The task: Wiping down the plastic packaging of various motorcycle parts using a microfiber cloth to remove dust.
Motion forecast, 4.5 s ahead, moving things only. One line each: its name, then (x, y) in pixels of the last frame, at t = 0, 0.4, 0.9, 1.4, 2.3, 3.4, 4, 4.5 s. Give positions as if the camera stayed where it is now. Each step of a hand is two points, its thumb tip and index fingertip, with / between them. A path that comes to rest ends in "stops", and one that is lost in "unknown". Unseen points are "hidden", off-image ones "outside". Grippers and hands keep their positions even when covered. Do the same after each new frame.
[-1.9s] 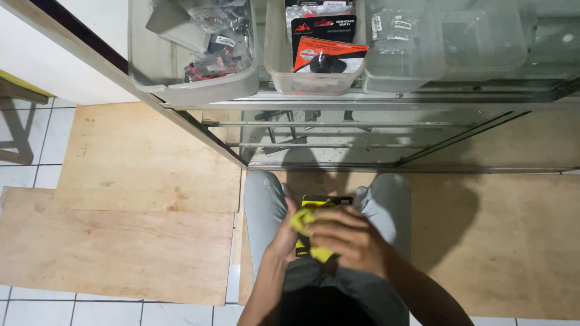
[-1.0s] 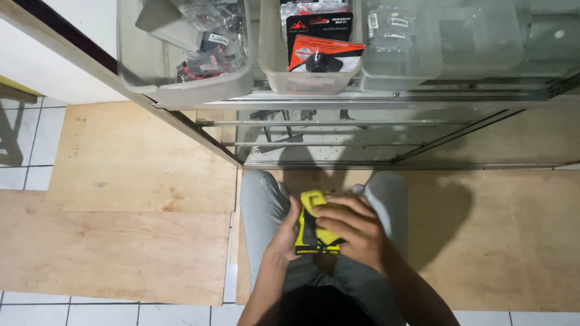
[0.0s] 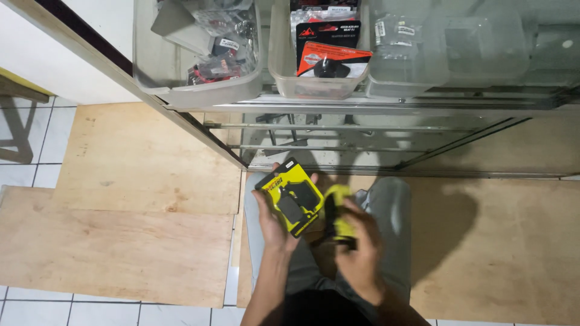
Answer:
yellow and black microfiber cloth: (339, 214) (321, 228) (316, 203) (326, 185) (342, 203) (336, 192) (343, 213) (331, 211)
yellow brake pad package: (291, 197) (294, 203) (307, 220) (320, 224) (313, 219) (321, 223) (318, 219) (315, 212)
left hand: (253, 191)/(279, 162) (255, 191)/(292, 169) (281, 188)/(308, 184) (278, 198)/(324, 205) (290, 193)/(315, 177) (290, 196)/(323, 200) (291, 193)/(318, 195) (289, 189)/(318, 187)
right hand: (339, 239)/(341, 217) (335, 242)/(323, 232) (323, 220)/(312, 215) (333, 199)/(323, 196) (334, 215)/(339, 212) (339, 205)/(330, 200) (334, 225)/(338, 221) (332, 229)/(326, 223)

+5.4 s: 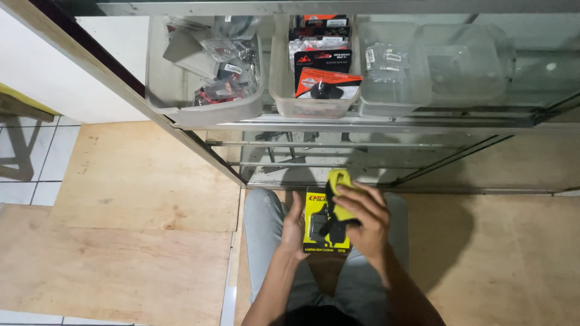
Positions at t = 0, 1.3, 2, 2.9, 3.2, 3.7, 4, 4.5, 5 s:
yellow and black microfiber cloth: (339, 194) (358, 184) (373, 179) (360, 189) (362, 188) (357, 188) (356, 188) (292, 240) (315, 223)
yellow brake pad package: (324, 221) (305, 197) (260, 83) hidden hidden hidden hidden hidden hidden
left hand: (293, 193)/(328, 201) (289, 188)/(299, 183) (241, 79)/(229, 70) (259, 25)/(253, 23) (285, 42)/(270, 13) (294, 8)/(277, 7) (204, 27)/(201, 18) (180, 56)/(190, 32) (157, 21)/(150, 27)
right hand: (339, 211)/(331, 202) (366, 206)/(370, 177) (375, 195)/(382, 165) (364, 203)/(369, 173) (366, 203)/(369, 174) (362, 204)/(366, 175) (360, 199)/(363, 175) (310, 251)/(293, 228) (329, 236)/(319, 208)

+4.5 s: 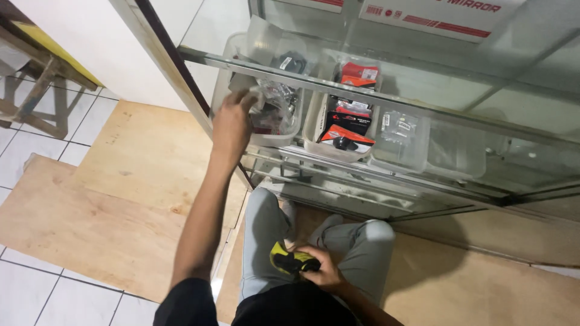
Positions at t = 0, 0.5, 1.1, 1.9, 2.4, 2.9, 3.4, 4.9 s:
yellow and black microfiber cloth: (292, 261) (312, 250) (350, 230) (359, 233) (349, 253) (328, 264) (346, 228) (353, 213)
orange, white and black spring package: (243, 88) (248, 98) (283, 198) (324, 208) (320, 197) (320, 199) (330, 213) (333, 201)
left hand: (244, 114)/(254, 98) (239, 101)/(233, 104) (268, 216)/(276, 195) (308, 217)/(318, 206) (298, 207)/(318, 197) (297, 212)/(317, 214) (301, 222)/(329, 217) (311, 206)/(329, 199)
right hand: (304, 273)/(295, 252) (320, 263)/(317, 239) (355, 244)/(362, 223) (362, 259)/(357, 241) (354, 268)/(352, 260) (340, 279)/(332, 271) (337, 239)/(337, 235) (356, 221)/(347, 218)

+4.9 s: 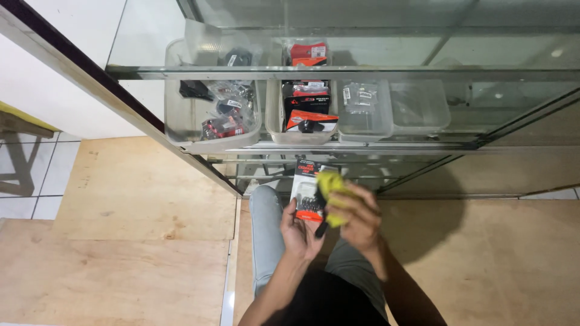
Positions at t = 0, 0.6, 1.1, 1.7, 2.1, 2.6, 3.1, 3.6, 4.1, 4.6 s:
yellow and black microfiber cloth: (330, 197) (340, 188) (316, 234) (325, 228) (332, 216) (343, 202) (355, 200) (320, 242) (326, 220) (348, 209)
orange, white and black spring package: (311, 190) (311, 196) (307, 190) (310, 189) (306, 207) (320, 222) (303, 223) (287, 196) (289, 200) (301, 202)
left hand: (291, 200)/(308, 189) (304, 221)/(302, 192) (299, 213)/(301, 196) (301, 208)/(295, 188) (303, 222)/(297, 187) (315, 241)/(316, 208) (295, 239)/(298, 203) (282, 216)/(273, 185) (295, 221)/(288, 204) (304, 219)/(294, 195)
right hand: (335, 204)/(325, 204) (345, 199)/(335, 193) (311, 244)/(311, 244) (323, 241)/(320, 238) (337, 225)/(331, 225) (359, 221)/(344, 211) (368, 209)/(352, 204) (334, 250)/(324, 246) (331, 241)/(325, 233) (349, 229)/(353, 219)

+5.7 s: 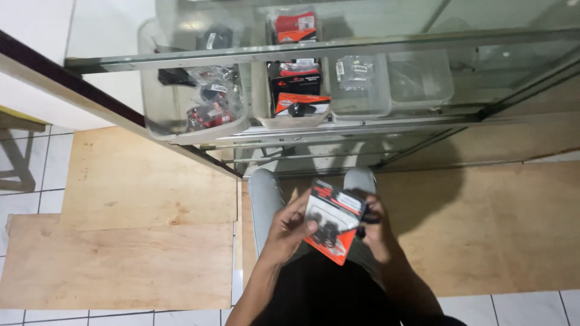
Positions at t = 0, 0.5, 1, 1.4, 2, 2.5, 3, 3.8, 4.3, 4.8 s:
yellow and black microfiber cloth: (366, 212) (362, 216) (338, 197) (352, 221) (333, 197) (359, 188) (362, 199) (303, 234) (299, 237) (310, 215)
orange, white and black spring package: (332, 220) (327, 216) (314, 205) (285, 187) (295, 189) (302, 192) (286, 181) (296, 190) (305, 201) (302, 217)
left hand: (316, 224)/(310, 188) (320, 224)/(314, 188) (316, 210)/(314, 198) (286, 198)/(276, 187) (299, 207)/(294, 194) (302, 209)/(298, 185) (284, 197)/(279, 171) (269, 184)/(288, 159) (272, 181)/(311, 183) (282, 189)/(317, 193)
right hand: (353, 220)/(359, 198) (358, 224)/(355, 205) (349, 209)/(350, 199) (359, 231)/(361, 208) (334, 208)/(337, 209) (358, 211)/(366, 184) (366, 225)/(366, 197) (303, 257)/(295, 251) (310, 253)/(300, 250) (317, 228)/(310, 231)

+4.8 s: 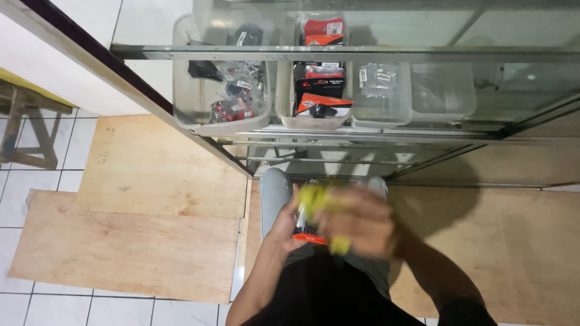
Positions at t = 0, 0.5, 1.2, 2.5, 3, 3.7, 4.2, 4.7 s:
yellow and black microfiber cloth: (323, 213) (351, 163) (325, 216) (346, 195) (340, 192) (361, 190) (360, 190) (364, 199)
orange, white and black spring package: (311, 216) (319, 220) (310, 217) (313, 210) (312, 196) (318, 185) (314, 186) (320, 191)
left hand: (292, 187)/(327, 193) (291, 191)/(331, 190) (293, 195)/(322, 195) (286, 188)/(316, 182) (283, 184)/(306, 165) (288, 186)/(301, 156) (270, 178)/(301, 154) (281, 183)/(317, 158)
right hand: (328, 226)/(322, 228) (353, 177)/(343, 173) (336, 230)/(329, 227) (359, 209)/(347, 199) (353, 209)/(340, 196) (361, 211)/(358, 198) (357, 211)/(354, 200) (359, 224)/(358, 213)

